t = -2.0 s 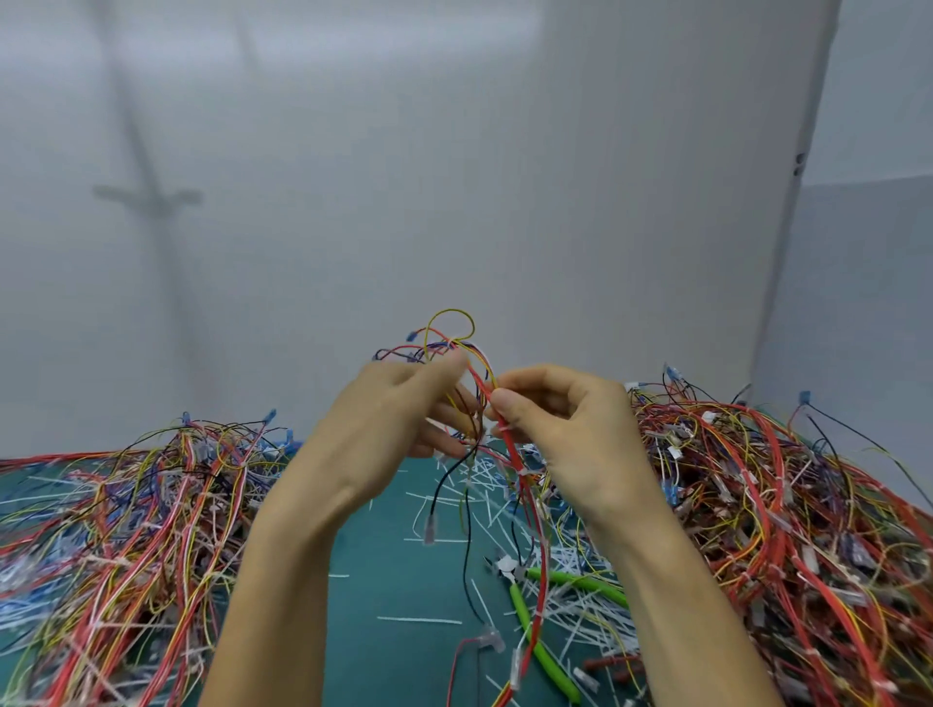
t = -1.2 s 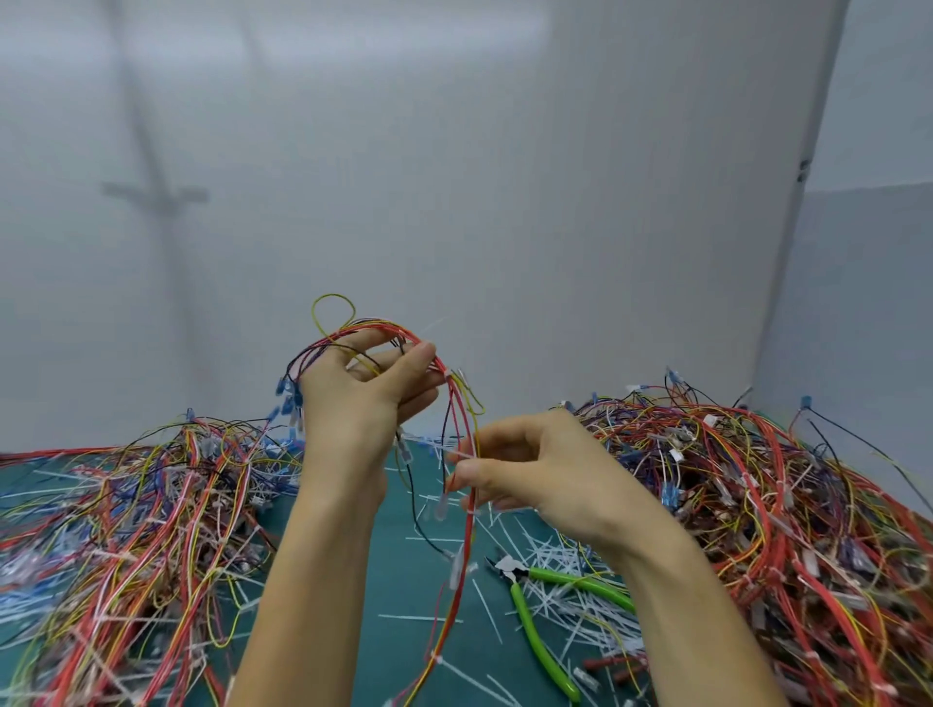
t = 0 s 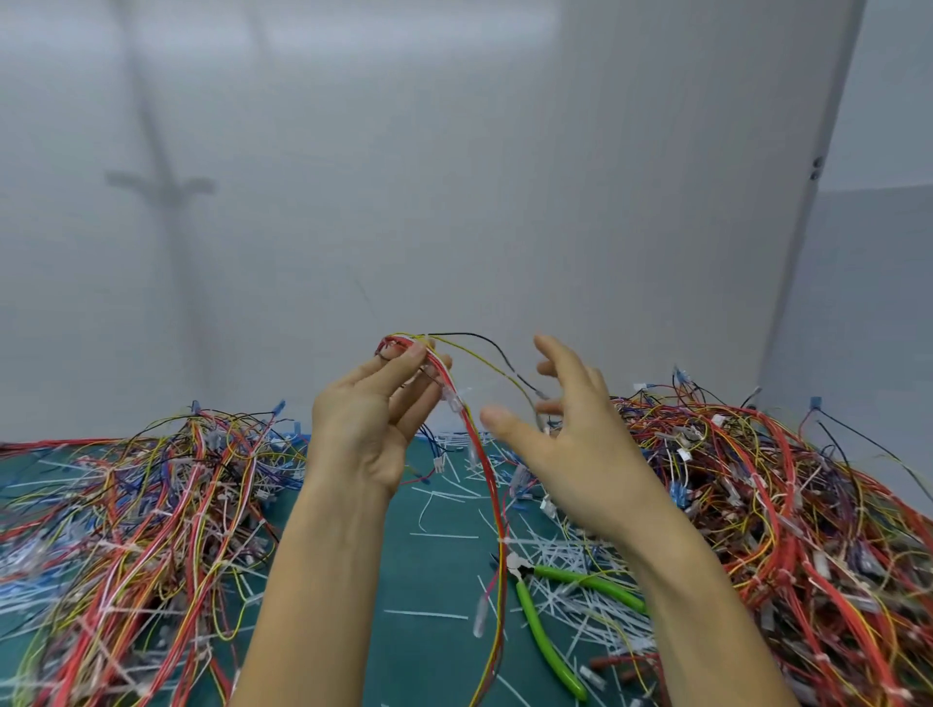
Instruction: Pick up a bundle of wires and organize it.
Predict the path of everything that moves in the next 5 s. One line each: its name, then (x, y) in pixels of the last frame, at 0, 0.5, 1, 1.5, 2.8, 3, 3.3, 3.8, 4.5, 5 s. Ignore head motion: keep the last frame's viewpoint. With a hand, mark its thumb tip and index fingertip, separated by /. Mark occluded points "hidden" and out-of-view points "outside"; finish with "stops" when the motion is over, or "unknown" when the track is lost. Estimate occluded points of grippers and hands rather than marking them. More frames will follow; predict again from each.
multicolored wire bundle: (458, 405) (458, 369) (479, 345) (417, 358) (485, 448) (480, 447) (459, 456) (422, 438) (402, 437) (325, 413)
green-handled cutting pliers: (548, 598) (548, 598) (548, 598) (548, 598) (548, 598) (548, 598) (548, 598) (548, 598) (524, 606) (556, 424)
left hand: (429, 347)/(427, 342) (393, 345)/(403, 340) (379, 383)/(428, 399) (356, 356)/(365, 360) (469, 363)/(471, 370) (445, 375)/(470, 344) (493, 399)/(467, 346) (448, 334)/(427, 323) (412, 336)/(427, 317) (308, 329)/(304, 317)
right hand: (480, 404)/(527, 325) (479, 434)/(479, 429) (555, 365)/(539, 346) (511, 420)/(513, 410) (464, 403)/(446, 385) (460, 401)/(447, 397) (442, 419)/(457, 427) (564, 547)/(552, 541) (555, 554)/(554, 535) (566, 402)/(570, 404)

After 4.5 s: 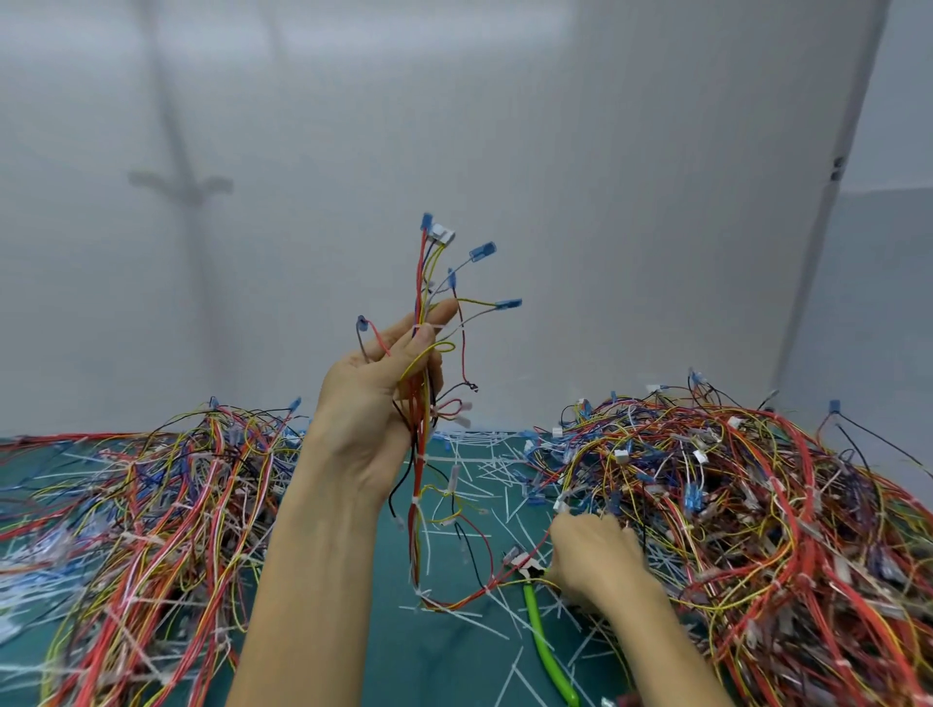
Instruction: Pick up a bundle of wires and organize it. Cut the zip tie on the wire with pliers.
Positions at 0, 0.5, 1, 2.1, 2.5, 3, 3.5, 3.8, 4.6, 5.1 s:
multicolored wire bundle: (421, 434) (344, 410) (435, 460) (467, 444) (486, 442) (485, 441) (487, 441) (485, 443) (493, 439) (504, 436)
green-handled cutting pliers: (539, 605) (575, 424) (580, 383) (544, 378) (530, 378) (525, 377) (528, 376) (524, 381) (597, 384) (613, 370)
left hand: (432, 335)/(446, 316) (329, 327)/(324, 315) (442, 358)/(452, 359) (478, 353)/(485, 343) (484, 350)/(493, 338) (488, 347)/(497, 337) (492, 350)/(500, 338) (494, 356)/(502, 344) (471, 356)/(509, 327) (551, 405)/(525, 319)
right hand: (569, 555)/(567, 536) (583, 402)/(587, 405) (598, 342)/(576, 384) (533, 371)/(509, 418) (527, 375)/(516, 439) (528, 372)/(517, 435) (528, 371)/(510, 441) (524, 375)/(513, 447) (529, 379)/(523, 397) (539, 360)/(546, 380)

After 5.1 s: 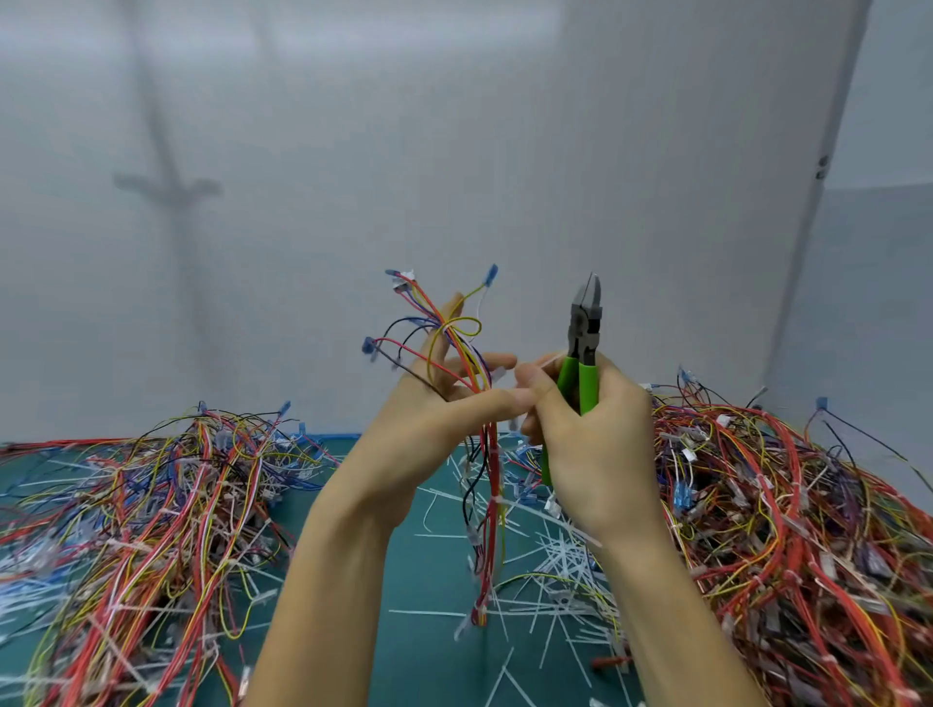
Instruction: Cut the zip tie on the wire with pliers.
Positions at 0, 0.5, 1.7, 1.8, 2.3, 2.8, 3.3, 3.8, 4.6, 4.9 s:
multicolored wire bundle: (488, 437) (470, 457) (436, 440) (437, 440) (436, 443) (434, 450) (435, 444) (482, 415) (480, 411) (476, 405)
green-handled cutting pliers: (579, 372) (590, 373) (519, 403) (520, 403) (521, 406) (517, 416) (552, 395) (542, 391) (539, 406) (523, 424)
left hand: (536, 406)/(509, 319) (504, 427)/(498, 383) (476, 381)/(451, 340) (477, 378)/(453, 341) (479, 387)/(455, 347) (481, 395)/(461, 357) (432, 358)/(461, 340) (457, 350)/(447, 324) (488, 378)/(431, 291) (476, 368)/(410, 295)
right hand: (523, 360)/(530, 381) (529, 359)/(525, 383) (513, 405)/(541, 445) (511, 407)/(542, 443) (501, 404)/(539, 436) (497, 410)/(533, 454) (499, 382)/(518, 437) (481, 387)/(489, 423) (535, 357)/(508, 441) (519, 380)/(511, 471)

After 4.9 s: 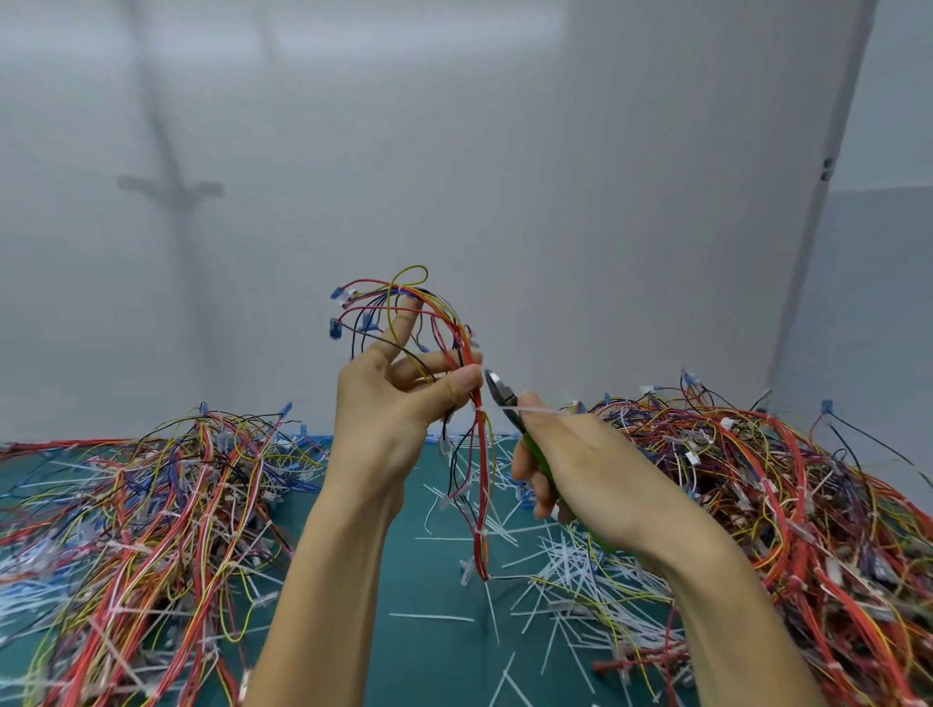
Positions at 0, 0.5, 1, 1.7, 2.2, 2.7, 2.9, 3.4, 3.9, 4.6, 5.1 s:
multicolored wire bundle: (478, 408) (483, 407) (484, 408) (472, 399) (511, 397) (473, 380) (477, 379) (485, 381) stops
green-handled cutting pliers: (525, 427) (522, 429) (521, 427) (573, 385) (604, 383) (537, 386) (519, 393) (509, 390) (508, 395) (508, 397) (543, 410)
left hand: (478, 371)/(412, 297) (484, 366)/(417, 297) (484, 369)/(420, 301) (464, 365)/(395, 308) (522, 402)/(441, 308) (467, 365)/(382, 293) (475, 365)/(382, 289) (484, 373)/(396, 292) (484, 372)/(396, 295) (486, 376)/(400, 299) (458, 349)/(414, 305)
right hand: (521, 383)/(513, 475) (517, 382)/(508, 478) (515, 377)/(511, 479) (490, 394)/(507, 402) (554, 365)/(538, 391) (539, 379)/(535, 466) (530, 378)/(524, 468) (518, 382)/(520, 469) (521, 385)/(526, 473) (518, 383)/(524, 484) (478, 418)/(495, 441)

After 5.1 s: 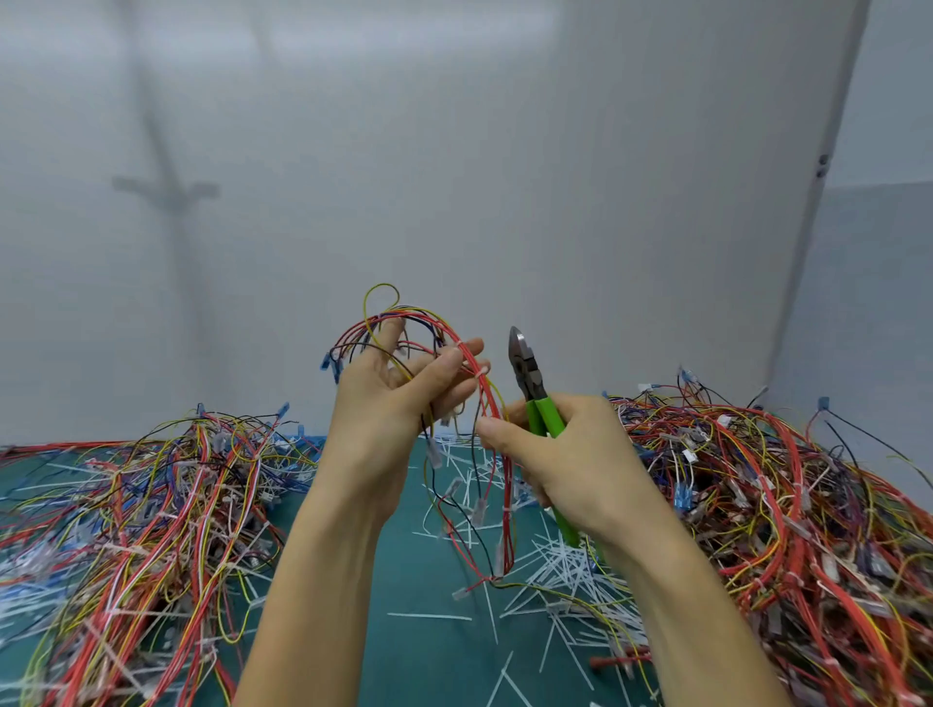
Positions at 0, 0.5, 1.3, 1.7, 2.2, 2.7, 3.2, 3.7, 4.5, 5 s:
multicolored wire bundle: (483, 382) (545, 357) (524, 362) (485, 406) (469, 408) (475, 408) (475, 412) (468, 411) (474, 390) (501, 358)
green-handled cutting pliers: (539, 408) (596, 381) (579, 384) (533, 413) (500, 384) (502, 386) (502, 386) (596, 378) (527, 404) (577, 386)
left hand: (454, 348)/(410, 305) (501, 408)/(474, 360) (478, 370)/(489, 368) (473, 368)/(486, 372) (478, 366)/(486, 379) (482, 371)/(490, 371) (483, 377)/(497, 376) (464, 356)/(469, 378) (443, 389)/(465, 353) (408, 380)/(378, 359)
right hand: (474, 416)/(491, 440) (542, 371)/(533, 394) (529, 380)/(531, 395) (476, 413)/(490, 438) (513, 391)/(512, 452) (505, 392)/(518, 462) (506, 385)/(523, 475) (550, 344)/(530, 390) (464, 416)/(475, 433) (526, 391)/(519, 395)

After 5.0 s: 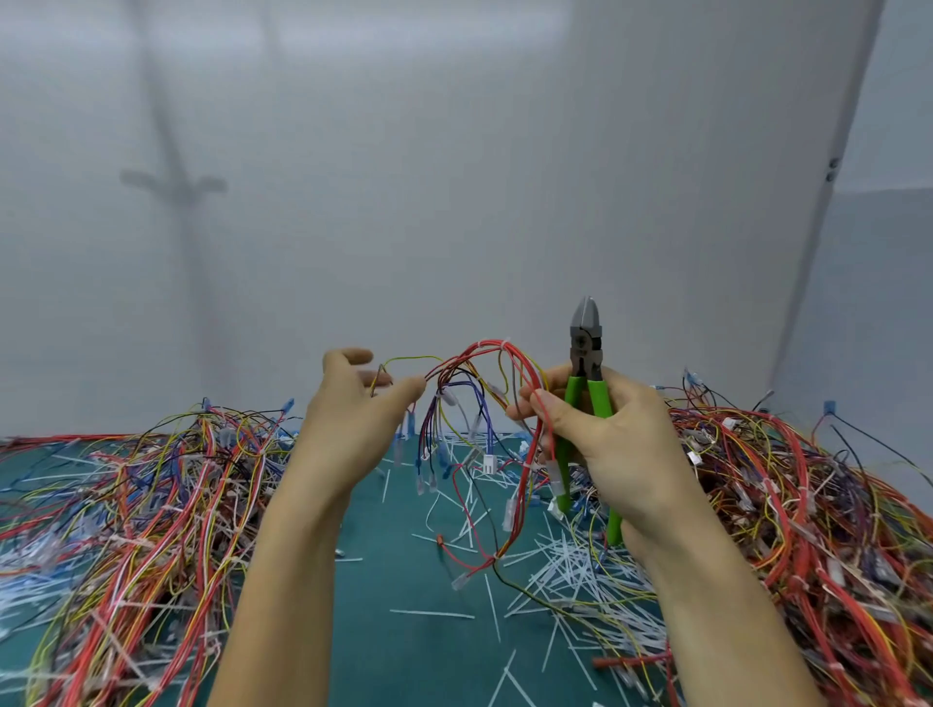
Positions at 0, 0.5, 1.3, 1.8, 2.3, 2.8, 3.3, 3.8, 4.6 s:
multicolored wire bundle: (510, 357) (503, 374) (487, 387) (460, 374) (469, 372) (476, 374) (481, 372) (470, 380) (510, 390)
green-handled cutting pliers: (586, 386) (569, 388) (571, 379) (499, 401) (494, 396) (499, 387) (503, 385) (516, 385) (574, 400)
left hand: (416, 377)/(385, 356) (483, 366)/(511, 398) (490, 425)/(489, 345) (468, 388)/(443, 328) (476, 384)/(450, 321) (486, 383)/(452, 321) (494, 380)/(457, 319) (479, 379)/(440, 330) (528, 445)/(533, 374)
right hand: (535, 391)/(528, 394) (511, 399)/(508, 401) (530, 358)/(518, 384) (508, 397)/(523, 472) (503, 398)/(509, 467) (501, 387)/(526, 476) (508, 392)/(547, 480) (513, 374)/(509, 471) (513, 393)/(509, 393)

